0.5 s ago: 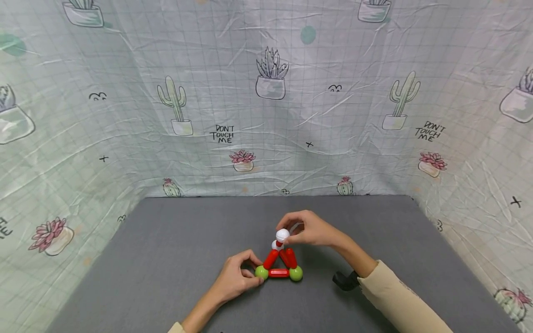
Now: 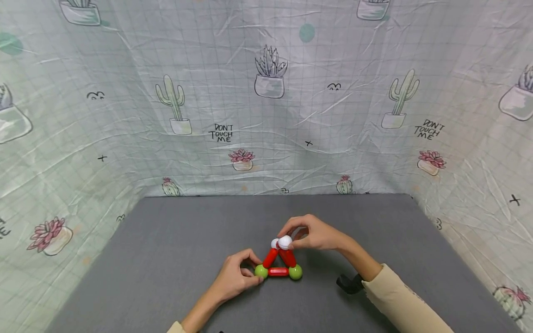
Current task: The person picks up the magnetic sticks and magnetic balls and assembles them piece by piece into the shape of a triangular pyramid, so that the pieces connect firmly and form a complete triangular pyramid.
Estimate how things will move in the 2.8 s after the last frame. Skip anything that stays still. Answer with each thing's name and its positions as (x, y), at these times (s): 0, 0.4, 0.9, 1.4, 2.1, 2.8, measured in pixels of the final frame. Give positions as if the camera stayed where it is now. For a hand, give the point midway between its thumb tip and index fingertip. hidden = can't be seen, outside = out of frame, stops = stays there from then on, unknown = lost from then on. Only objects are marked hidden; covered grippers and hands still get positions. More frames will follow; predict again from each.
right hand: (282, 244) (277, 247) (275, 250) (273, 255) stops

